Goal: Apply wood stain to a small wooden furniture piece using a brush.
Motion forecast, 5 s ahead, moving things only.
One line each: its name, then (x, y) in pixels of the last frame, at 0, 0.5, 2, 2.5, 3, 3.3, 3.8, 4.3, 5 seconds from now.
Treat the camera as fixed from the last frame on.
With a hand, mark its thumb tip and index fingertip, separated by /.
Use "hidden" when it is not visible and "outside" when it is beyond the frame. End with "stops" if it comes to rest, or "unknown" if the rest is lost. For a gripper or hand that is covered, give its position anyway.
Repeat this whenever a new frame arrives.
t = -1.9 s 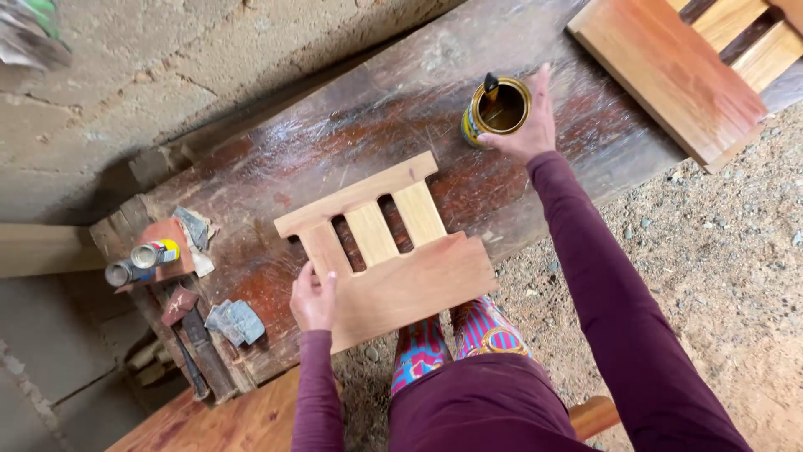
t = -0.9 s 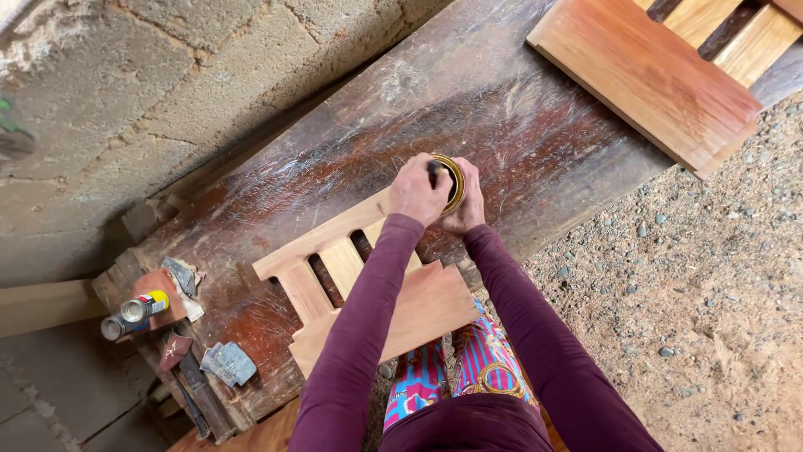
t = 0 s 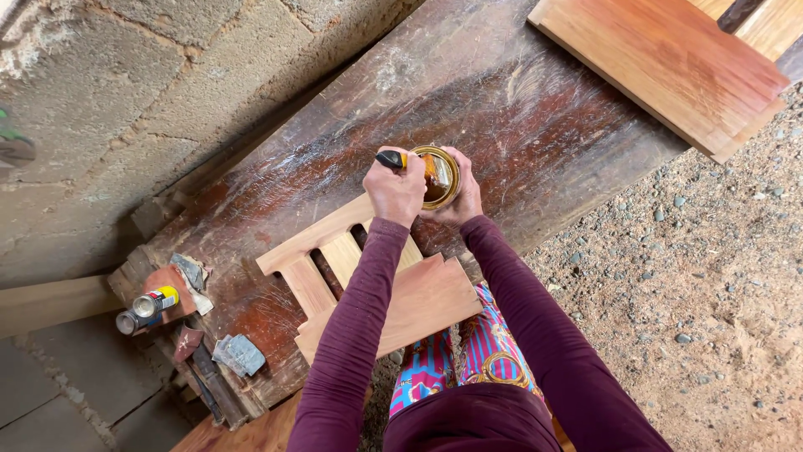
open yellow can of wood stain: (434, 178) (436, 176) (433, 180) (448, 181) (503, 232) (504, 241) stops
paintbrush with yellow and black handle: (417, 163) (414, 164) (384, 201) (390, 268) (330, 378) (413, 350) (307, 389) (395, 391) (447, 381)
left hand: (414, 154)/(411, 162) (408, 156)/(407, 159) (380, 193)/(373, 206) (386, 268)/(379, 270) (331, 382)/(327, 383) (429, 355)/(420, 349) (305, 394)/(296, 393) (406, 406)/(397, 395) (458, 397)/(454, 386)
right hand: (414, 210)/(449, 146) (415, 210)/(450, 144) (422, 208)/(450, 148) (430, 210)/(469, 154) (485, 253)/(537, 209) (490, 269)/(544, 228) (485, 291)/(485, 291) (470, 303)/(469, 301) (533, 305)/(538, 298)

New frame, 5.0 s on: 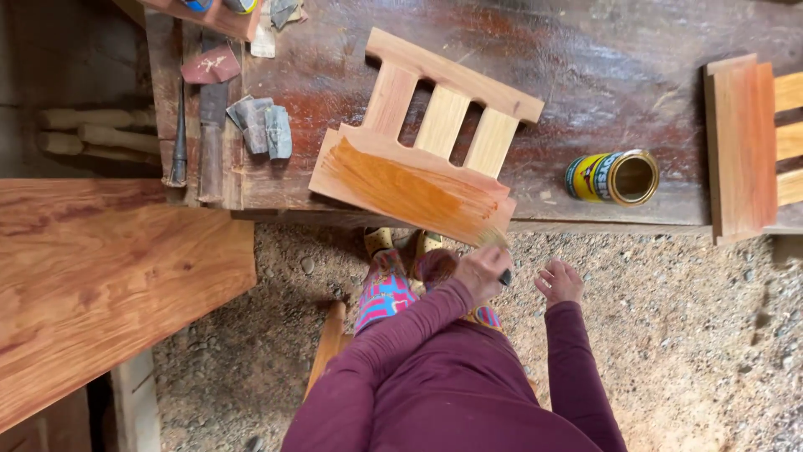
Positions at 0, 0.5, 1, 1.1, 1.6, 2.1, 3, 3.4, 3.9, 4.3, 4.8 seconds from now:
open yellow can of wood stain: (615, 177) (615, 177) (627, 177) (627, 178) (626, 178) (645, 190) (660, 262) (665, 272) (671, 284) (674, 286) (666, 294)
paintbrush with yellow and black handle: (498, 256) (414, 230) (381, 230) (411, 234) (421, 228) (531, 257) (463, 200) (526, 214) (452, 186) (502, 204) (531, 230)
left hand: (496, 276)/(504, 262) (423, 240)/(418, 232) (396, 236)/(393, 236) (419, 241)/(418, 237) (419, 230)/(415, 227) (530, 274)/(538, 264) (463, 202)/(459, 196) (529, 235)/(534, 223) (461, 201)/(462, 197) (501, 232)/(514, 221) (524, 247)/(538, 238)
right hand: (555, 258)/(554, 259) (597, 213)/(651, 205) (591, 191)/(649, 173) (592, 192)/(653, 174) (594, 190)/(661, 181) (614, 200)/(678, 192) (618, 269)/(685, 258) (621, 278)/(683, 263) (624, 289)/(687, 278) (624, 291)/(687, 277) (618, 300)/(677, 285)

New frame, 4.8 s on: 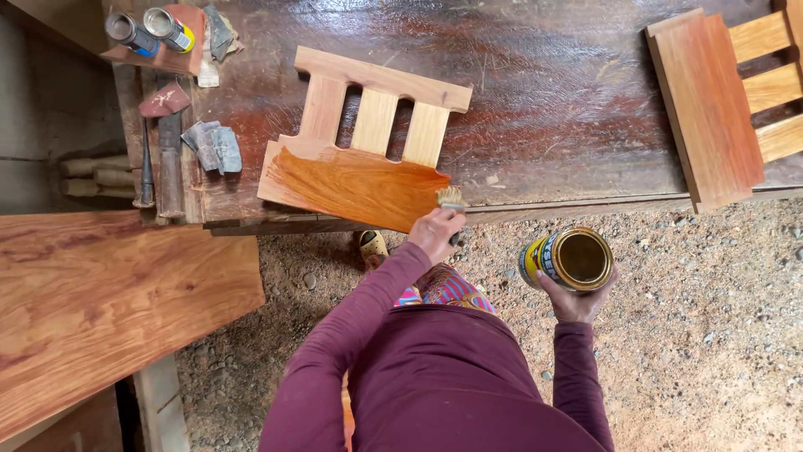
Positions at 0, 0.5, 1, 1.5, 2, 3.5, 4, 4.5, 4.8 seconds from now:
open yellow can of wood stain: (570, 259) (567, 255) (554, 239) (499, 210) (436, 193) (476, 162) (503, 195) (541, 209) (512, 200)
paintbrush with yellow and black handle: (452, 213) (427, 251) (293, 200) (278, 210) (237, 206) (322, 224) (328, 237) (367, 225) (275, 193)
left hand: (447, 232)/(458, 221) (418, 270)/(430, 260) (293, 206)/(289, 197) (283, 222)/(280, 210) (239, 217)/(234, 207) (324, 230)/(324, 231) (334, 241)/(327, 237) (369, 232)/(370, 220) (281, 197)/(276, 188)
right hand: (540, 274)/(601, 252) (537, 271)/(598, 248) (526, 256)/(589, 230) (472, 227)/(535, 200) (412, 212)/(469, 181) (460, 196)/(519, 143) (500, 212)/(528, 179) (508, 234)/(571, 193) (481, 225)/(548, 182)

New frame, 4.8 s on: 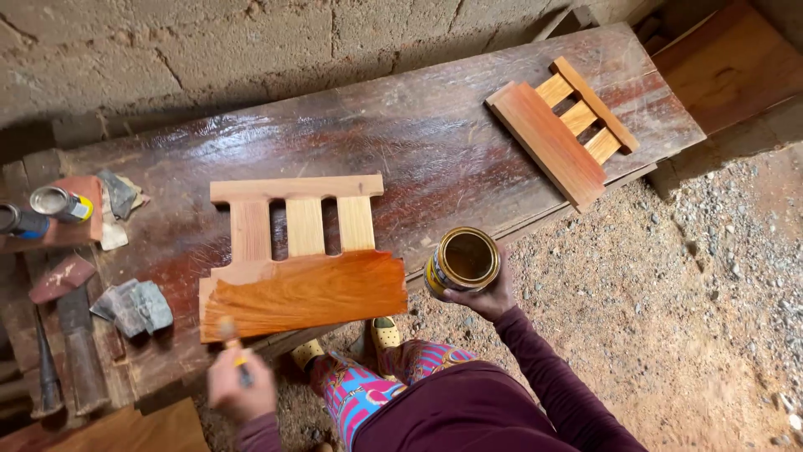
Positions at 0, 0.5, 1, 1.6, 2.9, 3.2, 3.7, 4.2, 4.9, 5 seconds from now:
open yellow can of wood stain: (462, 262) (394, 244) (374, 227) (401, 215) (257, 235) (262, 227) (261, 227) (265, 227) (292, 215) (300, 215)
paintbrush with yellow and black handle: (236, 352) (295, 298) (281, 264) (205, 238) (252, 231) (236, 210) (224, 200) (225, 195) (189, 217) (169, 224)
left hand: (243, 352)/(236, 346) (294, 299)/(294, 294) (292, 266)/(290, 265) (210, 239)/(203, 227) (259, 240)/(260, 222) (248, 208)/(237, 205) (223, 187)/(217, 188) (214, 179)/(209, 183) (170, 204)/(167, 208) (155, 210)/(146, 213)
right hand: (448, 293)/(481, 238) (376, 274)/(418, 226) (355, 259)/(398, 211) (381, 247)/(422, 204) (250, 274)/(274, 205) (250, 263)/(280, 198) (264, 256)/(284, 197) (269, 256)/(287, 199) (283, 243)/(314, 191) (302, 233)/(338, 181)

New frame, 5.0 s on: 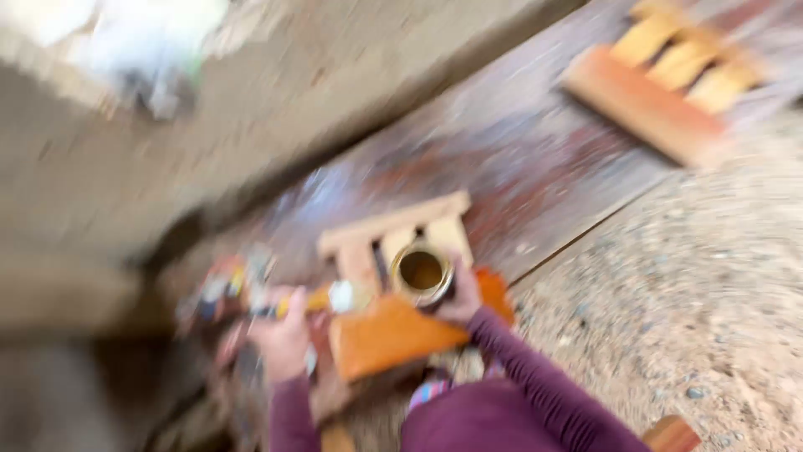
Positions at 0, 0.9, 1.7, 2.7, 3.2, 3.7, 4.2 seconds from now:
open yellow can of wood stain: (422, 272) (538, 268) (541, 219) (530, 237) (523, 236) stops
paintbrush with yellow and black handle: (314, 301) (361, 256) (346, 267) (369, 318) (446, 313) (408, 299) (393, 300)
left hand: (301, 291)/(295, 296) (363, 259)/(363, 251) (347, 273)/(347, 265) (375, 329)/(372, 316) (458, 328)/(456, 316) (407, 300)/(412, 292) (396, 316)/(397, 307)
right hand: (425, 286)/(452, 230) (521, 297)/(569, 248) (522, 241)/(570, 202) (514, 269)/(569, 241) (533, 299)/(522, 304) (534, 305)/(525, 315) (608, 378)/(608, 388)

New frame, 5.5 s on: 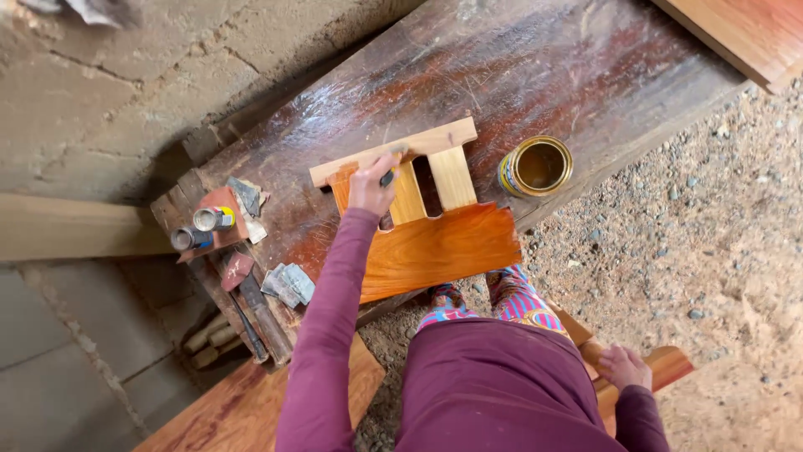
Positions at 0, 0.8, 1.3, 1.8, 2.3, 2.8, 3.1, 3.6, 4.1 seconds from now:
paintbrush with yellow and black handle: (394, 168) (381, 173) (449, 229) (445, 182) (439, 152) (496, 227) (513, 269) (488, 264) (335, 290)
left hand: (393, 170)/(395, 162) (383, 185)/(384, 171) (448, 235)/(452, 225) (443, 199)/(450, 190) (442, 165)/(443, 154) (492, 254)/(501, 239) (501, 305)/(516, 295) (489, 290)/(493, 280) (345, 295)/(338, 290)
right hand: (611, 342)/(606, 343) (626, 331)/(626, 330) (598, 375)/(598, 363) (629, 340)/(626, 340) (635, 279)/(629, 286) (602, 281)/(599, 280) (601, 291)/(599, 290) (589, 285)/(588, 284) (589, 277)/(588, 275)

